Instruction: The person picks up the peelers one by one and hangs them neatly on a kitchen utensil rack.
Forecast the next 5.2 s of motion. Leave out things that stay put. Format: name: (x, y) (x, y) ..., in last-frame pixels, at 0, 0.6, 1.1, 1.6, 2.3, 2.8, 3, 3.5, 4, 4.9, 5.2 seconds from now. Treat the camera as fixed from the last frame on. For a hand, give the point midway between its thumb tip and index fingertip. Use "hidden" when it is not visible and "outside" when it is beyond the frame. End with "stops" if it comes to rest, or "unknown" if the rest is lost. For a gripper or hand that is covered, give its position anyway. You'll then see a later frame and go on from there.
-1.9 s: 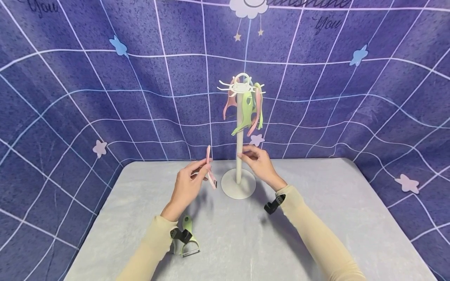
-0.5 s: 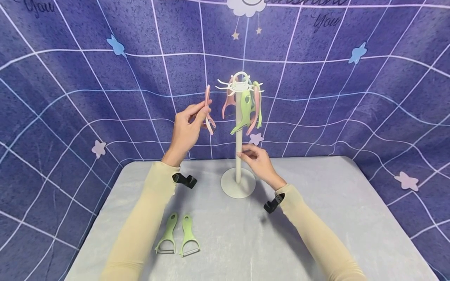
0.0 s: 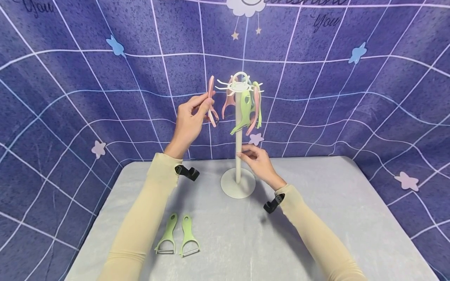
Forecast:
left hand: (207, 95) (212, 93) (214, 96) (215, 99) (212, 106) (210, 119) (211, 132) (212, 165) (209, 198) (186, 221) (183, 226)

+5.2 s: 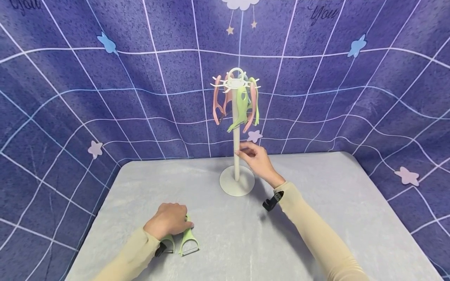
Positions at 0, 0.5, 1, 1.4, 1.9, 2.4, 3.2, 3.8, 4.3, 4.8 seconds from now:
green peeler: (188, 236) (189, 235) (191, 234) (192, 233) (192, 233) (190, 232) (190, 221) (190, 202) (192, 182) (200, 164)
left hand: (182, 225) (184, 227) (186, 229) (188, 229) (187, 229) (187, 227) (184, 216) (185, 200) (190, 179) (198, 160)

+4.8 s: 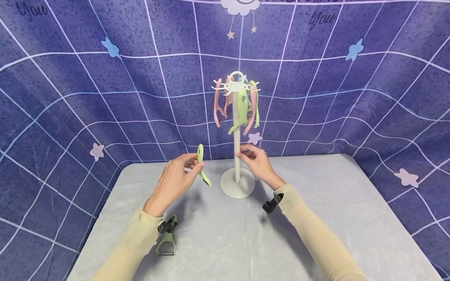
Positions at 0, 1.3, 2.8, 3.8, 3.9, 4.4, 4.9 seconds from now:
green peeler: (201, 165) (207, 117) (218, 109) stops
left hand: (199, 161) (204, 114) (215, 104) (210, 125) (210, 129) (200, 163) (195, 184)

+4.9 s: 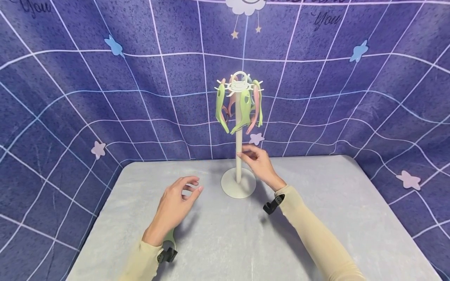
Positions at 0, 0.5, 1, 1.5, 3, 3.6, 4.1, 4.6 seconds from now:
green peeler: (170, 237) (170, 237) (170, 237) (170, 237) (174, 232) (177, 231) (185, 223) (191, 212)
left hand: (197, 184) (189, 196) (177, 201) (171, 216) (169, 229) (171, 227) (177, 219) (185, 208)

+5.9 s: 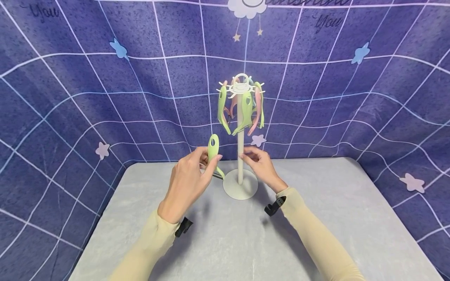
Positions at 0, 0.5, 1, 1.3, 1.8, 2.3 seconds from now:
green peeler: (214, 157) (223, 134) (227, 119) (229, 116) stops
left hand: (211, 157) (220, 135) (224, 121) stops

